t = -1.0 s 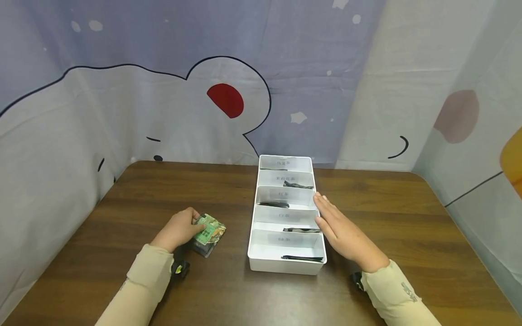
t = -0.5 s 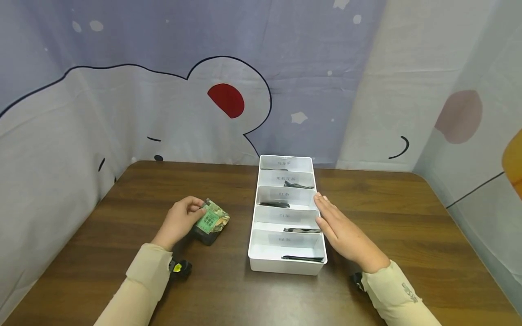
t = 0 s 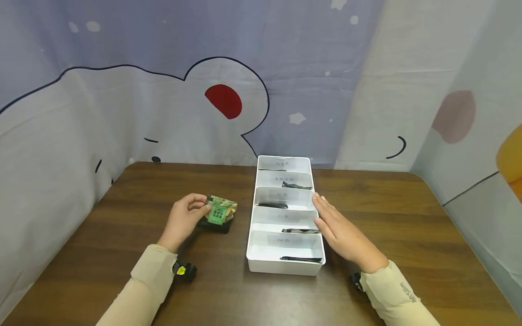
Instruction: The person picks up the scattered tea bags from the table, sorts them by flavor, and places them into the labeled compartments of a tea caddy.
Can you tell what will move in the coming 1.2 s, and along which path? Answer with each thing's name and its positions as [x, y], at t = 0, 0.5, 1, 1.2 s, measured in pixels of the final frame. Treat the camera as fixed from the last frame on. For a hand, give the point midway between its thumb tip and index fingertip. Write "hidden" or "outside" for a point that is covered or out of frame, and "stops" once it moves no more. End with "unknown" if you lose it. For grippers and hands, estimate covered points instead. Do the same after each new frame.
green tea bag packet: [219, 214] [230, 187] [240, 163] [245, 158]
left hand: [208, 202] [218, 180] [227, 159] [233, 154]

